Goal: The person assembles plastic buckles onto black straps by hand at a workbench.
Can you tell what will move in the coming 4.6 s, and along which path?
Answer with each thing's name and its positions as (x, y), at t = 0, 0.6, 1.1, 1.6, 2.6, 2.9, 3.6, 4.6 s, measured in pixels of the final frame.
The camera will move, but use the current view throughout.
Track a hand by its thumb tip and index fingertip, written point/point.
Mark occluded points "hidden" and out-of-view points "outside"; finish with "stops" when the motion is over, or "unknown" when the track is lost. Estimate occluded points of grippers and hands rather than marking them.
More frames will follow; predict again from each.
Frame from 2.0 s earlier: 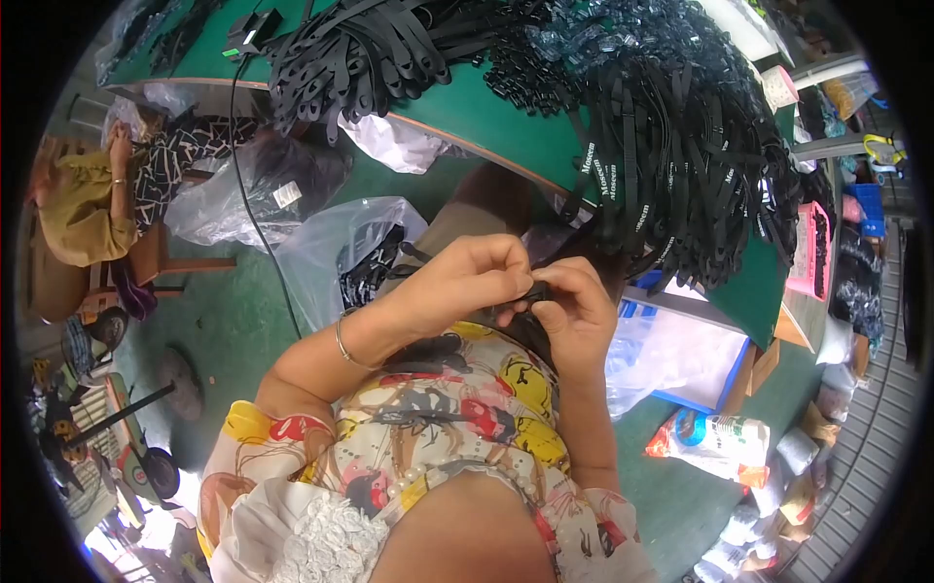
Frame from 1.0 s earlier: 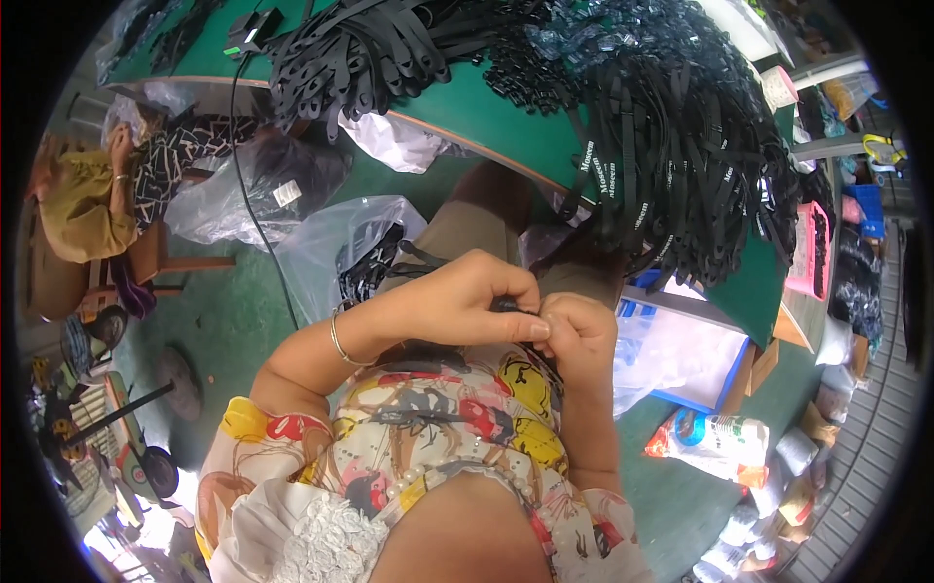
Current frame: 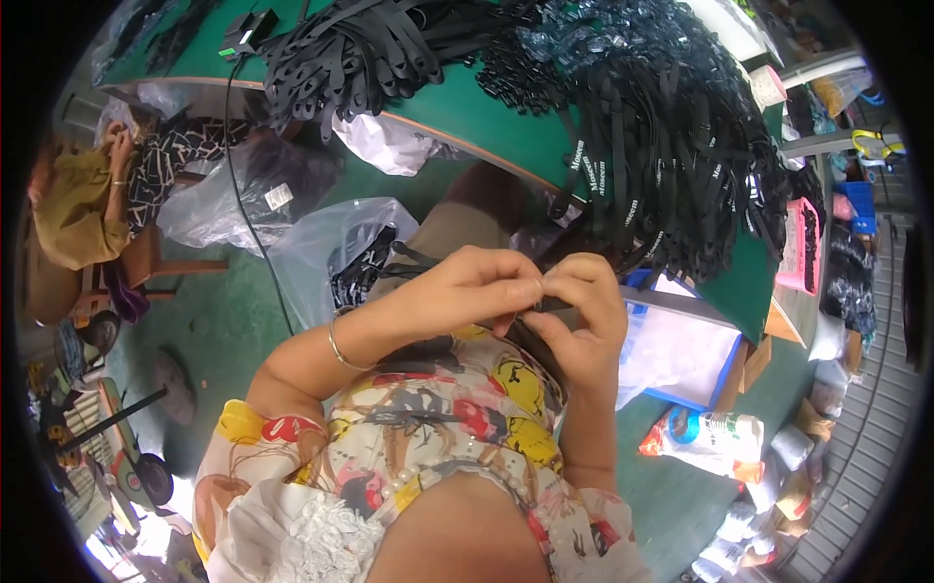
black strap with buckle: (547, 303) (557, 302) (486, 295) (471, 293) (471, 293) (471, 293) (471, 293) hidden
black strap with white logo: hidden hidden hidden hidden (556, 210) (565, 249) (603, 277) (565, 277)
plain black strap: hidden hidden hidden hidden hidden (584, 239) (615, 248) (610, 304)
left hand: (539, 285)/(535, 305) (524, 293)/(528, 307) (410, 294)/(414, 281) (423, 221)/(425, 204) (519, 133)/(519, 123) (541, 222)/(542, 207) (539, 43)/(542, 36) (532, 232)/(546, 264)
right hand: (522, 318)/(542, 282) (539, 316)/(559, 285) (552, 347)/(560, 324) (615, 143)/(635, 125) (596, 151)/(519, 139) (655, 199)/(624, 175) (636, 236)/(597, 214) (548, 282)/(564, 264)

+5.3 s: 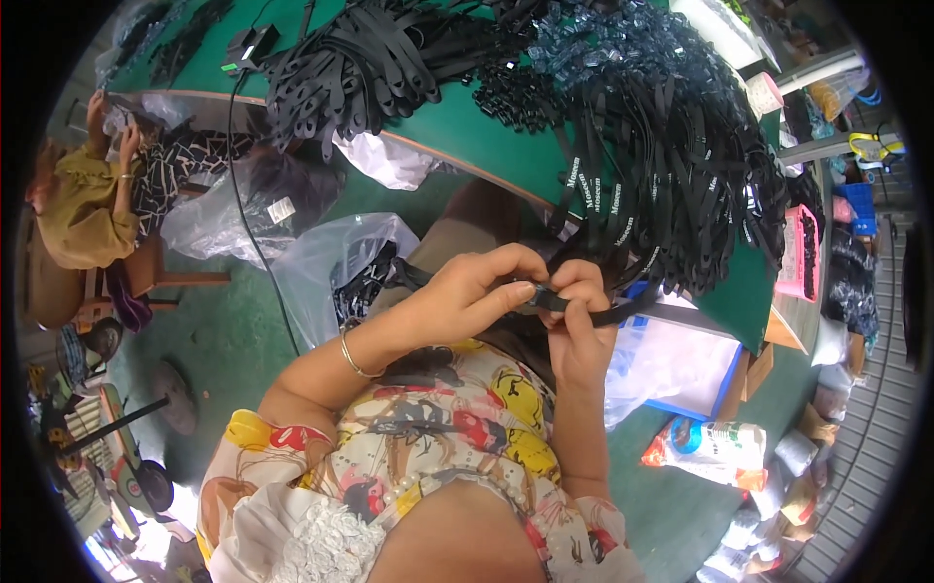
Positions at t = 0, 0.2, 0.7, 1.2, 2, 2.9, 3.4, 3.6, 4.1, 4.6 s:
black strap with white logo: hidden hidden hidden hidden hidden hidden hidden hidden (564, 318) (539, 312)
plain black strap: (610, 315) (592, 322) (588, 326) (570, 329) (566, 307) (598, 327) (583, 322) (579, 323) hidden hidden
translucent plastic buckle: (537, 294) (536, 300) (528, 304) (512, 308) (517, 300) (526, 304) (531, 307) (530, 309) hidden hidden
translucent plastic buckle: hidden hidden hidden hidden hidden hidden hidden hidden (507, 239) (529, 279)
left hand: (531, 289)/(532, 284) (528, 286)/(537, 288) (526, 300)/(517, 304) (502, 298)/(504, 299) (527, 308)/(525, 285) (532, 304)/(525, 338) (525, 303)/(518, 319) (521, 302)/(521, 322) (508, 232)/(519, 250) (533, 297)/(534, 294)
right hand: (581, 308)/(565, 307) (527, 308)/(541, 290) (519, 315)/(536, 292) (519, 316)/(523, 295) (536, 301)/(532, 318) (557, 325)/(549, 342) (526, 325)/(542, 292) (529, 324)/(542, 295) (544, 292)/(545, 273) (532, 316)/(539, 300)

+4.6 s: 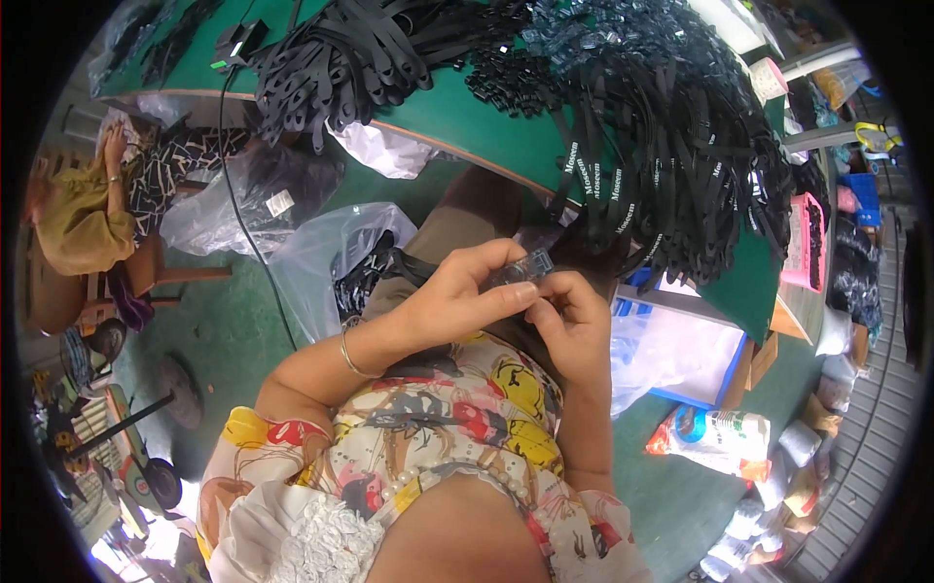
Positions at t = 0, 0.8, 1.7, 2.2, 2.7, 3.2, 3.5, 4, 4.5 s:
translucent plastic buckle: (525, 268) (526, 287) (523, 288) (516, 284) (520, 282) (519, 295) (516, 294) (519, 300) (521, 306)
left hand: (529, 288)/(531, 285) (511, 272)/(507, 308) (505, 272)/(503, 310) (497, 275)/(500, 308) (503, 273)/(506, 300) (515, 293)/(524, 287) (508, 283)/(507, 295) (513, 294)/(499, 298) (517, 294)/(518, 281)
right hand: (530, 306)/(537, 289) (542, 290)/(528, 288) (536, 288)/(524, 289) (537, 291)/(523, 286) (535, 286)/(525, 276) (551, 307)/(540, 302) (508, 311)/(524, 283) stops

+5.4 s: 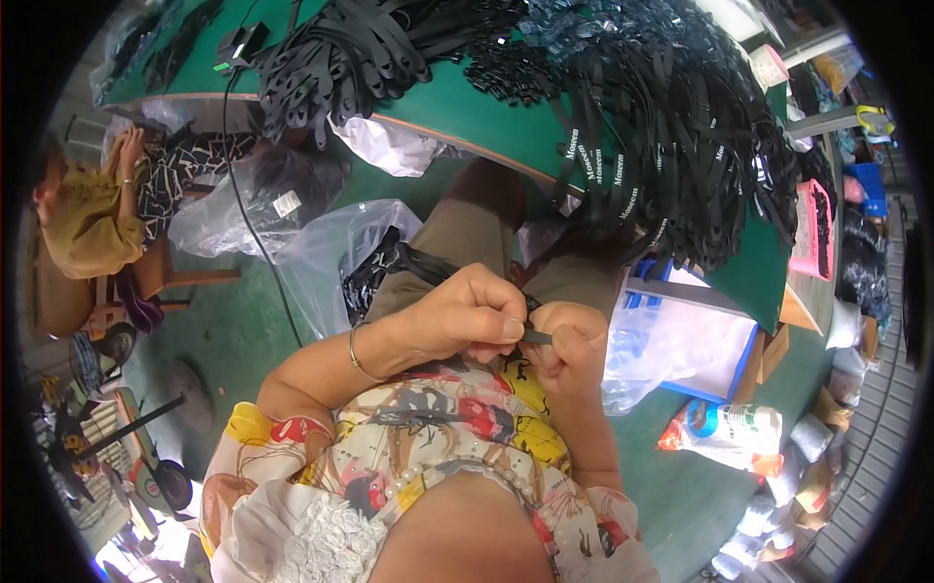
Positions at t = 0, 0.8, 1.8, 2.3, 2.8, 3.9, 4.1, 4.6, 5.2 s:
black strap with white logo: (537, 337) (551, 302) (495, 286) (512, 294) (512, 294) (512, 294) (512, 294) hidden hidden
black strap with white logo: hidden hidden hidden hidden (694, 169) (647, 257) (639, 273) (622, 254) hidden
plain black strap: hidden hidden hidden hidden hidden (695, 213) (705, 227) (686, 229) (612, 278)
translucent plastic buckle: hidden hidden hidden hidden hidden hidden hidden (599, 62) (576, 197)
left hand: (516, 327)/(502, 347) (518, 290)/(517, 312) (428, 287)/(429, 267) (388, 142)/(385, 129) (360, 5)/(345, 11) (540, 30)/(527, 18) (543, 34)/(532, 21) (581, 57)/(583, 59) (555, 166)/(570, 197)
right hand: (551, 335)/(551, 359) (519, 320)/(537, 287) (564, 311)/(568, 291) (619, 120)/(620, 108) (749, 130)/(751, 122) (683, 203)/(668, 187) (680, 216)/(667, 205) (663, 206)/(634, 174) (581, 238)/(597, 196)

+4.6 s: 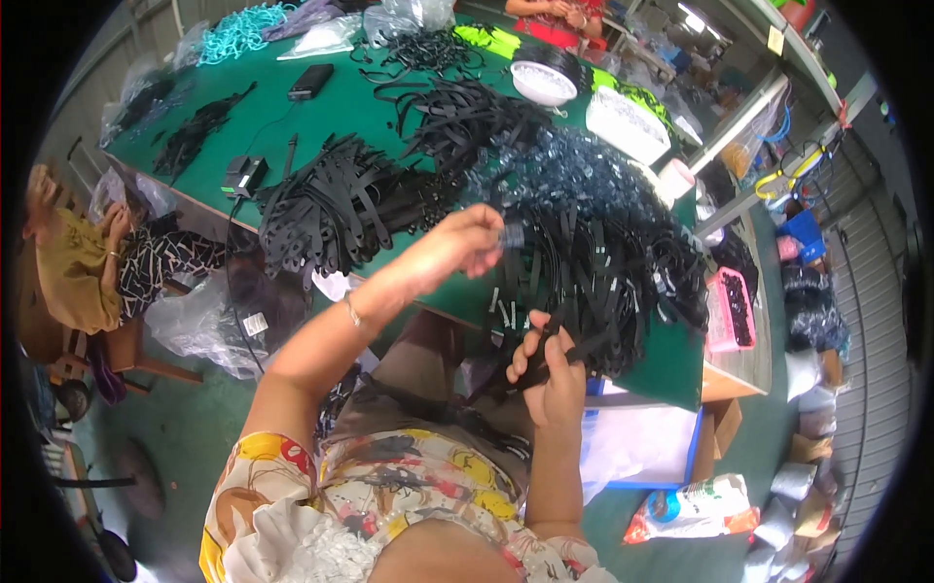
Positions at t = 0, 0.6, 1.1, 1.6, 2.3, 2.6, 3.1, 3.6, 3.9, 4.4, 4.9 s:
black strap with white logo: (528, 375) hidden hidden hidden hidden hidden hidden hidden hidden hidden (482, 372)
plain black strap: (575, 350) (520, 391) (518, 375) (532, 380) (504, 387) (501, 384) (509, 385) (536, 392) (534, 389) (530, 390) hidden
translucent plastic buckle: (511, 236) (490, 340) (487, 347) (494, 363) (472, 367) (476, 366) hidden hidden hidden (474, 370) hidden
translucent plastic buckle: hidden hidden hidden hidden hidden hidden hidden hidden hidden (438, 345) (466, 337)
left hand: (498, 235)/(501, 234) (476, 320)/(487, 340) (472, 327)/(487, 348) (482, 355)/(482, 358) (468, 351)/(472, 364) (469, 353)/(469, 370) (477, 382)/(468, 382) (469, 388)/(468, 407) (461, 373)/(469, 398) (436, 346)/(451, 349) (477, 362)/(478, 355)
right hand: (555, 337)/(535, 318) (496, 367)/(506, 337) (495, 365)/(503, 339) (521, 376)/(513, 378) (473, 379)/(484, 361) (470, 376)/(480, 355) (481, 375)/(486, 382) (502, 389)/(498, 412) (513, 387)/(506, 411) (499, 378)/(493, 398) (465, 370)/(468, 372)

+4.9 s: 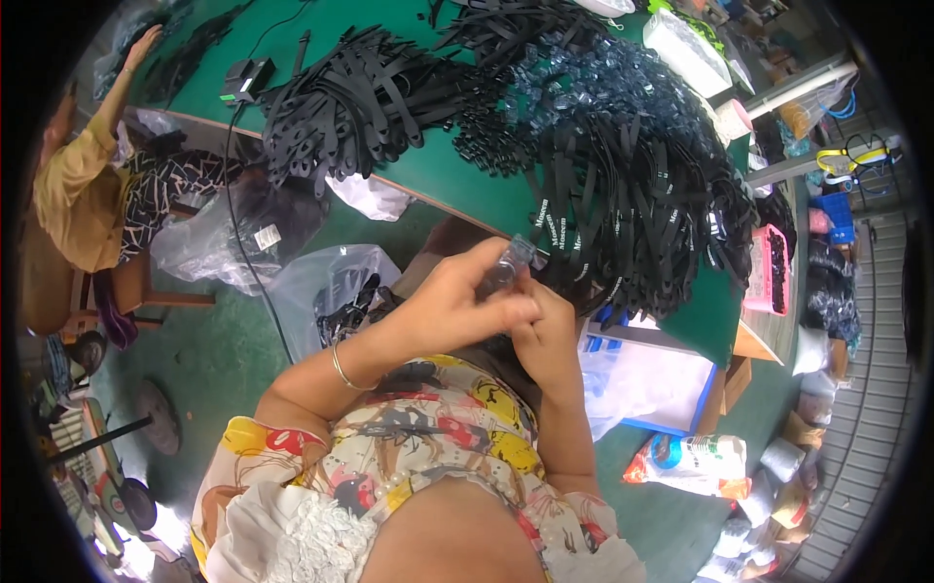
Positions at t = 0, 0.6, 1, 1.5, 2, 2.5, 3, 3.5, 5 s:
black strap with white logo: (522, 299) (536, 288) (520, 306) (526, 318) (533, 314) (499, 313) (513, 318) (504, 345) (532, 333)
translucent plastic buckle: (512, 259) (515, 273) (506, 282) (516, 290) (514, 310) (493, 309) hidden hidden (509, 330)
left hand: (526, 292)/(525, 282) (498, 265)/(494, 308) (483, 267)/(483, 318) (501, 290)/(499, 308) (504, 315)/(509, 309) (496, 295)/(494, 312) (500, 305)/(488, 312) (502, 349)/(487, 340) (500, 323)/(498, 344)
right hand: (504, 296)/(507, 297) (530, 298)/(545, 281) (519, 312)/(527, 302) (529, 329)/(537, 298) (562, 316)/(538, 313) (501, 326)/(510, 301) (493, 327)/(507, 299) (510, 326)/(512, 336) (517, 348)/(522, 317)

